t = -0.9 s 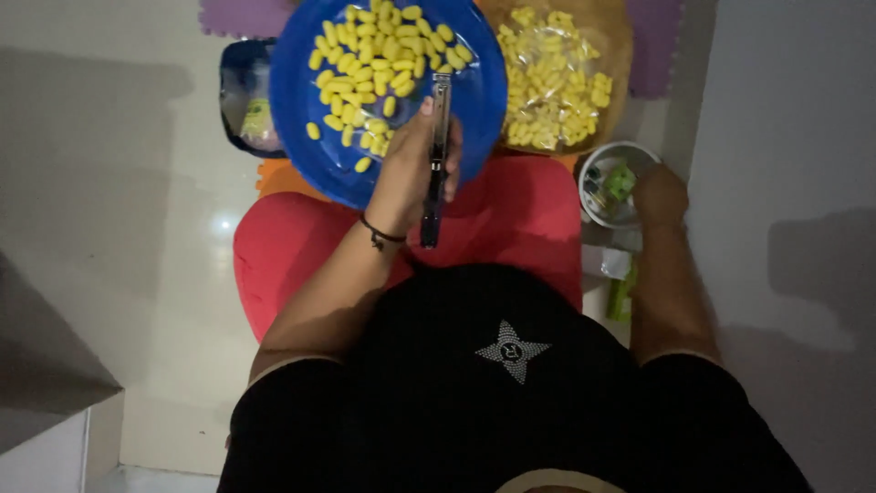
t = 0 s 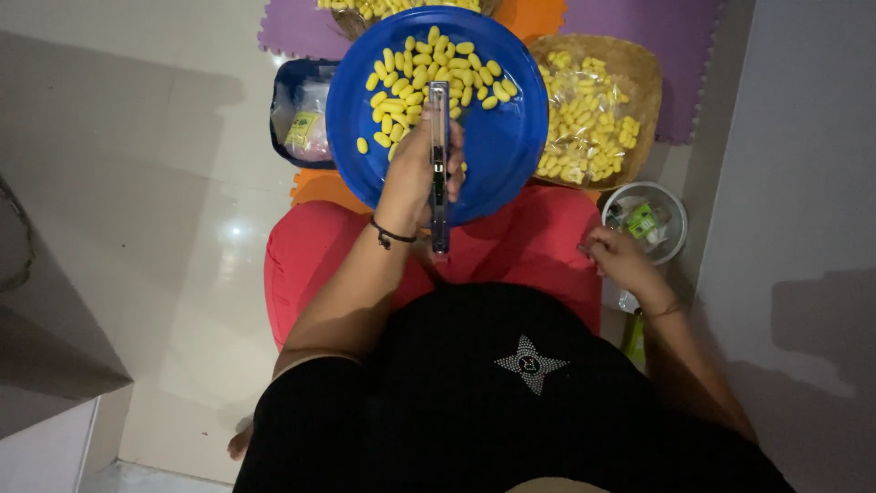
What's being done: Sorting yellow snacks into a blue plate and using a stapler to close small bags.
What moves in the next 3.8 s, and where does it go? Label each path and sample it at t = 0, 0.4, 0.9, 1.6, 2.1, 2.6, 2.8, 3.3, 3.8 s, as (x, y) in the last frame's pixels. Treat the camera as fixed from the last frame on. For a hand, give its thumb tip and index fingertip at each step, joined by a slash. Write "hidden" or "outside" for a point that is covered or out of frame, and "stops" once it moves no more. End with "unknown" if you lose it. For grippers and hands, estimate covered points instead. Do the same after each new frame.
blue stapler: (439, 167) (432, 163) (433, 157) (481, 174) (489, 181) (491, 187) (489, 183) (489, 165) (503, 175)
strip of staples: (584, 248) (589, 235) (594, 235) (527, 97) hidden hidden hidden hidden hidden
left hand: (422, 103)/(458, 139) (413, 100)/(449, 139) (417, 91)/(453, 130) (512, 91)/(519, 149) (520, 108)/(526, 156) (518, 117)/(528, 164) (513, 112)/(523, 161) (494, 94)/(514, 141) (496, 108)/(519, 152)
right hand: (595, 246)/(585, 253) (587, 238)/(594, 237) (600, 238)/(598, 228) (541, 104)/(525, 101) (548, 112)/(529, 111) (547, 121)/(528, 117) (551, 115)/(526, 116) (524, 184)/(516, 165) (511, 202)/(498, 189)

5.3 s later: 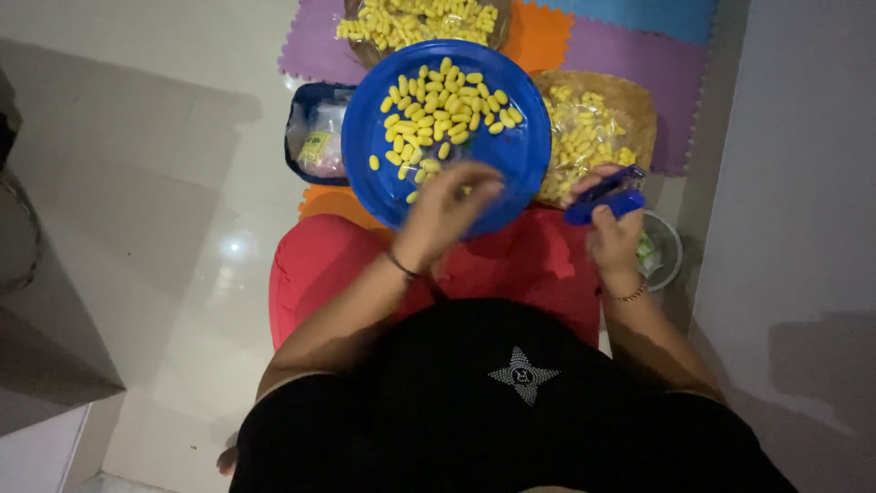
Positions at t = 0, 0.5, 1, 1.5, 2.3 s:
blue stapler: (606, 199) (563, 231) (552, 235) (547, 235) (526, 102)
small clear bag of yellow snacks: (428, 167) (428, 167) (428, 167) (446, 177) (486, 138)
left hand: (500, 187)/(500, 175) (385, 154)/(372, 140) (403, 164)/(399, 146) (423, 175)/(418, 165) (488, 119)/(480, 69)
right hand: (600, 205)/(600, 171) (538, 238)/(549, 216) (527, 244)/(540, 217) (519, 244)/(536, 219) (479, 116)/(510, 88)

